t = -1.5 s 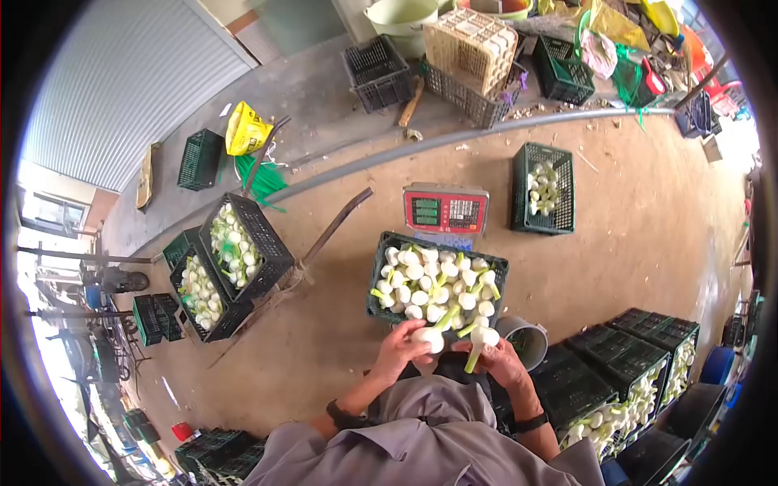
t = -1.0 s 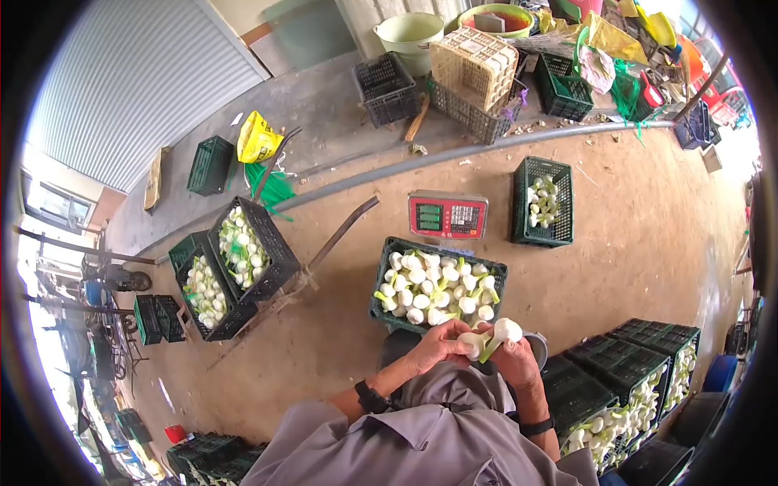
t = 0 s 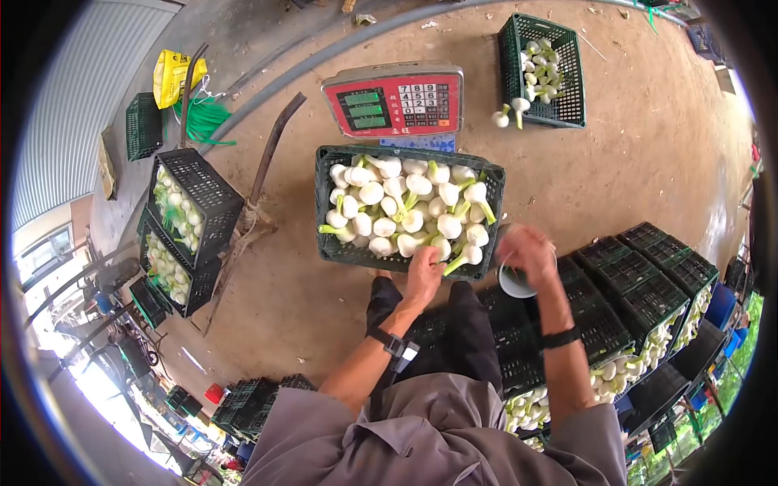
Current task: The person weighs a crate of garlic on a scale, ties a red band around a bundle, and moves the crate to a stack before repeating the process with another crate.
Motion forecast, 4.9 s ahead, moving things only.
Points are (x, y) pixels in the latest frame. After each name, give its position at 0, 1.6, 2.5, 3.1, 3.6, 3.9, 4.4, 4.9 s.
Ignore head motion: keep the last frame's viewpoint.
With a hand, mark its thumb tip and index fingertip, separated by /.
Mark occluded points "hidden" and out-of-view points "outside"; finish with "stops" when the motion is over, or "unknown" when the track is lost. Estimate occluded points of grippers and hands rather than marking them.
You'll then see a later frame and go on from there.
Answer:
white garlic bulb with green stalk: (501, 118) (508, 140) hidden hidden hidden hidden hidden hidden
white garlic bulb with green stalk: (520, 107) (530, 94) (530, 94) hidden hidden hidden hidden hidden

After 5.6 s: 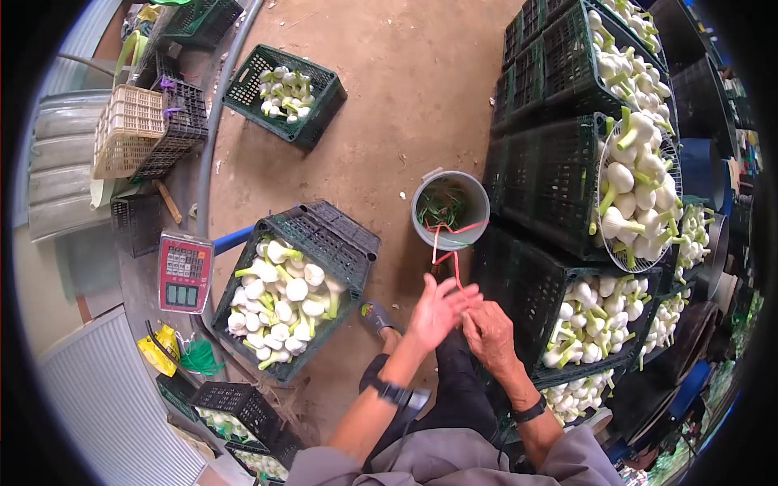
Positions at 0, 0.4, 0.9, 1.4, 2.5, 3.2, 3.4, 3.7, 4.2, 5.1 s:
red plastic band: (447, 253) (543, 381) outside (304, 409) stops
green mesh bag: (283, 304) (283, 304) (283, 304) (279, 301) (282, 293) (286, 300) (294, 301) (291, 300) (280, 308) (233, 330)
left hand: (425, 278)/(456, 284) (356, 293)/(383, 291) (137, 482)/(132, 481) (265, 354)/(258, 339) (288, 287)/(292, 261) (202, 341)/(206, 338) (223, 331)/(230, 330) (230, 326)/(238, 323) (227, 332)/(231, 327) (201, 358)/(199, 358)
right hand: (467, 315)/(471, 314) (631, 433)/(625, 440) unknown

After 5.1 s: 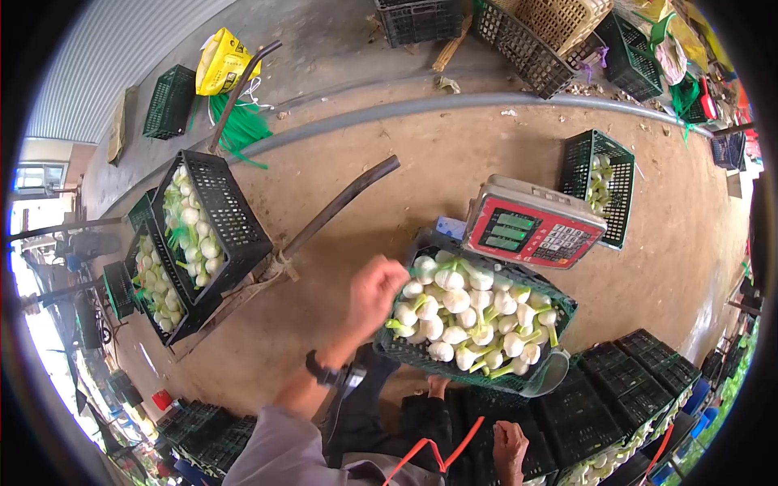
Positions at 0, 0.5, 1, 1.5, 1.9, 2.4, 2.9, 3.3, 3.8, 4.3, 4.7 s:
green mesh bag: (474, 316) (468, 318) (460, 317) (467, 345) (501, 358) (486, 343) (479, 345) (487, 334) (504, 348) stops
left hand: (405, 280)/(407, 280) (366, 314)/(366, 292) (358, 316)/(359, 320) (374, 340)/(371, 340) (365, 341)/(365, 339) (389, 327)/(391, 325) (432, 359)/(432, 359) (465, 347)/(477, 303) (482, 349)/(493, 345) (485, 355)/(518, 333) (506, 348)/(511, 343)
right hand: (497, 427)/(501, 425) (440, 418)/(441, 411) (410, 366)/(408, 358) (467, 361)/(459, 378) (559, 388)/(555, 385) (507, 372)/(507, 367) (441, 342)/(458, 312) (458, 346)/(463, 345) (503, 369)/(527, 349) (502, 363)/(508, 362) (538, 404)/(570, 388)

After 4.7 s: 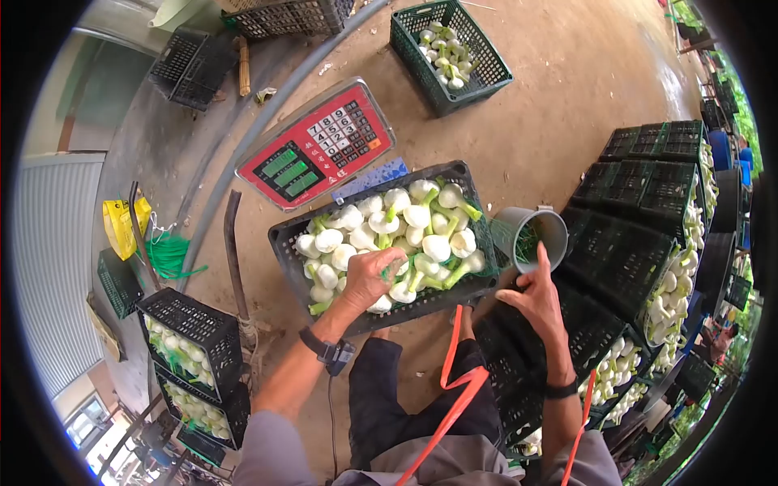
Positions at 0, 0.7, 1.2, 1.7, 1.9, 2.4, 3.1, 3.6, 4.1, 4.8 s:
red plastic band: (470, 382) (470, 382) (470, 382) (455, 441) (532, 261) (384, 216) (406, 227) (378, 277) (374, 272) (402, 242)
green mesh bag: (401, 261) (409, 252) (424, 258) (435, 260) (435, 259) (426, 261) (430, 254) (417, 243) (412, 262) (418, 272)
left hand: (402, 262)/(402, 254) (414, 269)/(416, 229) (416, 266)/(424, 249) (417, 261)/(422, 258) (418, 261)/(422, 257) (418, 262)/(418, 262) (412, 258)/(415, 252) (413, 242)/(411, 239) (415, 268)/(418, 261) (413, 274)/(412, 270)
right hand: (499, 290)/(526, 247) (427, 268)/(425, 260) (613, 301)/(566, 287) (651, 434)/(639, 429) (603, 278)/(604, 279) (434, 218)/(430, 214) (468, 220)/(467, 217) (383, 312)/(381, 316) (436, 317)/(433, 311) (373, 230)/(373, 238)

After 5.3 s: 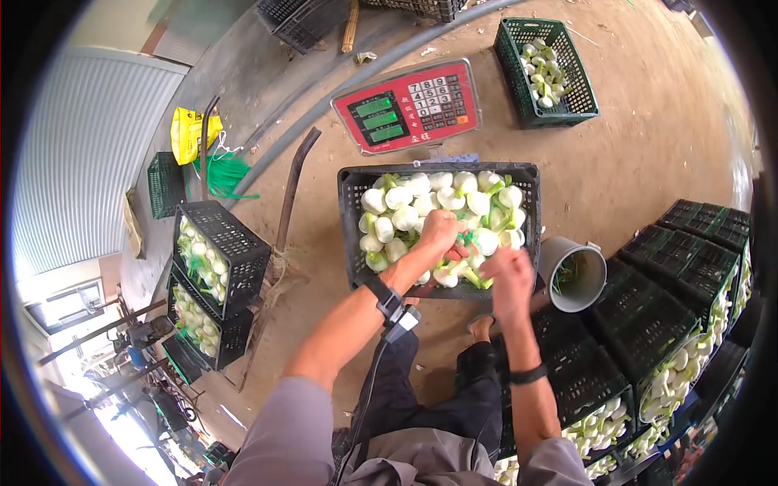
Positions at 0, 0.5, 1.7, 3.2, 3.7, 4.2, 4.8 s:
red plastic band: (459, 249) (451, 245) (491, 212) (462, 211) (456, 214) (468, 247) (468, 247)
green mesh bag: (466, 238) (461, 234) (455, 236) (450, 233) (450, 240) (439, 233) (439, 233)
left hand: (464, 223)/(463, 227) (464, 223)/(460, 226) (467, 232)/(464, 231) (454, 231)/(456, 225) (450, 228)/(449, 226) (356, 237)/(340, 232) (374, 252)/(364, 252)
right hand: (492, 254)/(490, 252) (465, 257)/(463, 248) (479, 226)/(477, 228) (468, 228)/(465, 229) (464, 222)/(467, 223) (546, 220)/(548, 210) (526, 217)/(534, 205)

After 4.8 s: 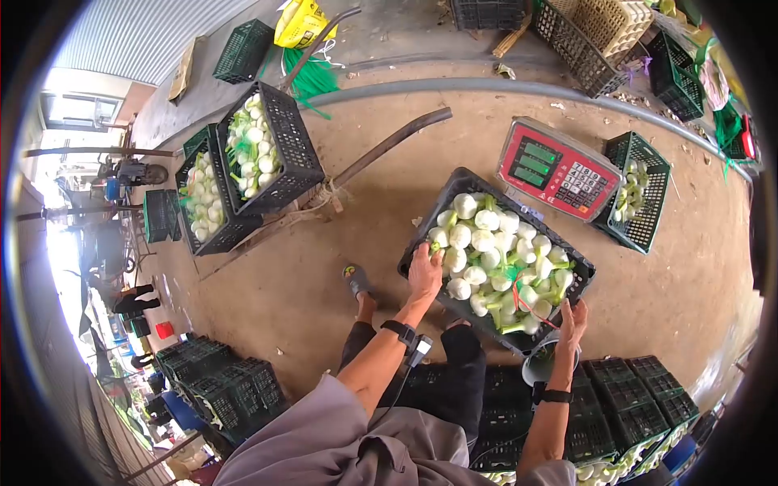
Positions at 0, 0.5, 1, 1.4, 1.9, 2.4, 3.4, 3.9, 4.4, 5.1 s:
red plastic band: (519, 294) (519, 294) (519, 294) (519, 294) (519, 294) (519, 294) (519, 294) (519, 294) (519, 294) (529, 314)
left hand: (440, 252)/(429, 245) (436, 248)/(434, 258) (437, 254)/(438, 264) (438, 267)/(441, 268) (419, 265)/(421, 265) (412, 267)/(415, 265) (447, 270)/(435, 279) (443, 265)/(436, 280) (429, 275)/(428, 280) (427, 243)/(424, 239)
right hand: (565, 301)/(574, 295) (567, 300)/(575, 298) (564, 296)/(582, 297) (458, 296)/(454, 271) (440, 279)/(433, 258) (443, 262)/(438, 250) (427, 196)/(428, 189) (439, 301)/(446, 269) (442, 300)/(448, 282) (548, 288)/(552, 285)

